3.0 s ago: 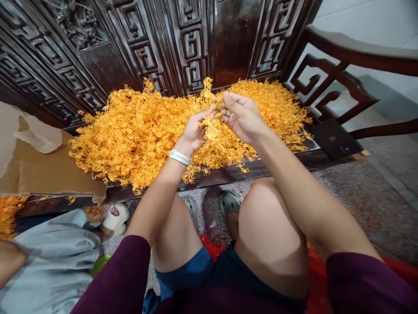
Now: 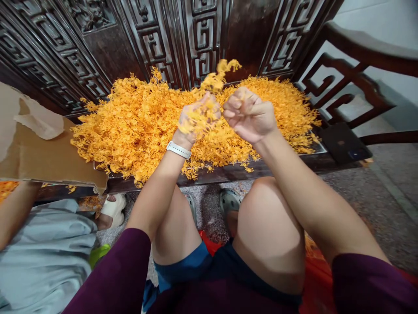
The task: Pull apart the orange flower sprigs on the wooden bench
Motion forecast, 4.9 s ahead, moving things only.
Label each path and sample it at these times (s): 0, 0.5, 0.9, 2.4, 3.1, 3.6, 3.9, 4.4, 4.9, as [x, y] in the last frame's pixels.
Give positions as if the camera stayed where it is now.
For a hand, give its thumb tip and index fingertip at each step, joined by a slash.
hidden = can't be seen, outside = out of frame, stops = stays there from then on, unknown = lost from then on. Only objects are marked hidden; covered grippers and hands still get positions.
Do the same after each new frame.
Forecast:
orange flower sprig: [209, 98] [213, 104] [219, 100] [191, 88] [203, 92] [195, 95] [210, 88] [202, 102] [191, 101]
left hand: [207, 90]/[207, 103] [220, 100]/[214, 112] [228, 97]/[225, 114] [191, 81]/[200, 100] [209, 93]/[210, 99] [195, 91]/[198, 102] [211, 90]/[207, 105] [212, 91]/[204, 103] [203, 93]/[198, 102]
right hand: [232, 102]/[242, 102] [245, 88]/[240, 99] [224, 96]/[231, 104] [241, 67]/[219, 90] [203, 107]/[210, 119] [208, 92]/[200, 107] [211, 93]/[219, 107] [205, 114]/[215, 124] [220, 88]/[199, 105]

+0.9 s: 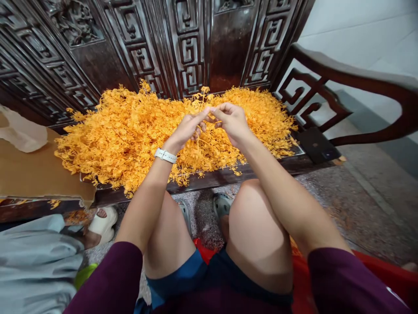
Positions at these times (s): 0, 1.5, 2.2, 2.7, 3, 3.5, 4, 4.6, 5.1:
orange flower sprig: [204, 109] [178, 98] [189, 102] [182, 105] [194, 98] [187, 112] [178, 110] [183, 111] [187, 114]
left hand: [211, 107]/[210, 122] [177, 92]/[186, 109] [195, 103]/[196, 108] [181, 100]/[185, 111] [196, 100]/[193, 114] [196, 101]/[190, 112] [189, 102]/[185, 111] [191, 107]/[187, 112] unknown
right hand: [207, 105]/[215, 113] [216, 83]/[201, 101] [188, 116]/[195, 127] [189, 104]/[183, 117] [195, 104]/[203, 116] [190, 123]/[200, 132] [199, 101]/[182, 115] [192, 114]/[203, 120] [204, 116]/[196, 121]

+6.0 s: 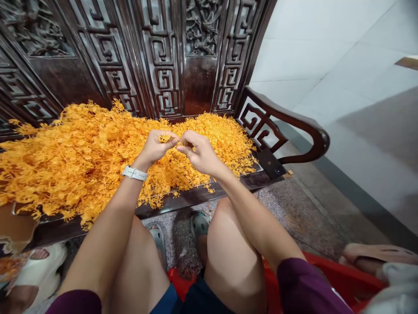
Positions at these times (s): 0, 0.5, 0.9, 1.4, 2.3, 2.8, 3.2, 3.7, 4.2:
orange flower sprig: [171, 140] [151, 122] [160, 139] hidden hidden hidden hidden hidden hidden
orange flower sprig: hidden hidden hidden [172, 136] [176, 135] [171, 154] [174, 163] [152, 148] [153, 150]
left hand: [185, 142]/[178, 143] [153, 120]/[156, 124] [165, 126]/[168, 122] [159, 113]/[174, 123] [180, 126]/[175, 134] [177, 122]/[171, 137] [172, 122]/[170, 145] [145, 116]/[153, 126] [145, 117]/[157, 121]
right hand: [180, 143]/[186, 149] [168, 186]/[161, 186] [208, 112]/[195, 123] [172, 133]/[176, 135] [178, 124]/[184, 132] [178, 132]/[184, 138] [184, 136]/[191, 143] [213, 119]/[201, 126] [160, 152]/[174, 158]

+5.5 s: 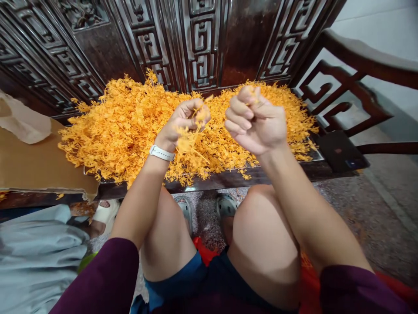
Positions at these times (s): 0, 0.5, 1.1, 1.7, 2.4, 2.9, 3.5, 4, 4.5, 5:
orange flower sprig: [191, 133] [214, 97] [222, 95] [183, 84] [225, 91] [218, 99] [203, 90] [211, 115] [195, 113] [212, 116]
left hand: [213, 112]/[200, 117] [206, 98]/[207, 96] [222, 105]/[217, 99] [192, 96]/[188, 97] [226, 103]/[219, 117] [217, 95]/[210, 113] [203, 90]/[204, 107] [219, 107]/[209, 116] [206, 107]/[200, 116] [217, 113]/[212, 118]
right hand: [240, 85]/[249, 106] [237, 98]/[236, 104] [222, 100]/[228, 112] [186, 165]/[189, 174] [228, 95]/[229, 105] [211, 120]/[218, 127] [212, 105]/[212, 114] [214, 113]/[222, 122] [228, 97]/[201, 110] [215, 124]/[218, 119]

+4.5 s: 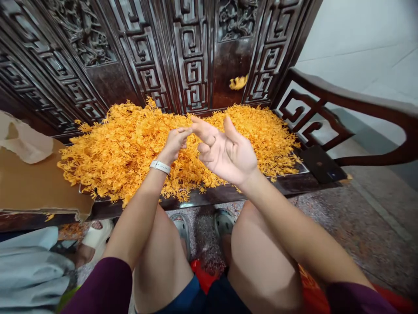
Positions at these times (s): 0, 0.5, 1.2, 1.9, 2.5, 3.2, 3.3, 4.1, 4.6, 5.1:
orange flower sprig: [187, 133] [202, 136] [197, 142] [204, 144] [177, 137] hidden hidden hidden hidden hidden
orange flower sprig: hidden hidden hidden hidden hidden [196, 112] [206, 111] [214, 140] [203, 140] [193, 152]
left hand: [197, 128]/[192, 135] [206, 133]/[203, 137] [210, 142]/[201, 145] [210, 147]/[201, 150] [172, 111]/[181, 117] [185, 112]/[199, 113] [201, 125]/[204, 121] [218, 135]/[210, 128] [211, 130]/[205, 144] [191, 118]/[201, 131]
right hand: [212, 123]/[191, 133] [205, 143]/[208, 138] [219, 135]/[219, 138] [208, 127]/[215, 135] [231, 112]/[220, 127] [205, 127]/[211, 134] [210, 122]/[216, 131] [212, 122]/[210, 133] [208, 135]/[215, 128] [212, 129]/[216, 132]

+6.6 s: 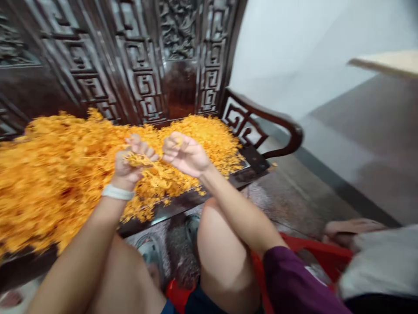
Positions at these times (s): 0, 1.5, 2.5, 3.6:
orange flower sprig: [144, 164] [162, 121] [173, 156] [132, 122]
left hand: [147, 141]/[139, 151] [174, 146]/[169, 140] [175, 151]/[171, 154] [138, 133]/[136, 139]
right hand: [174, 148]/[178, 146] [169, 141]/[175, 146] [170, 133]/[177, 140] [177, 156]/[172, 161]

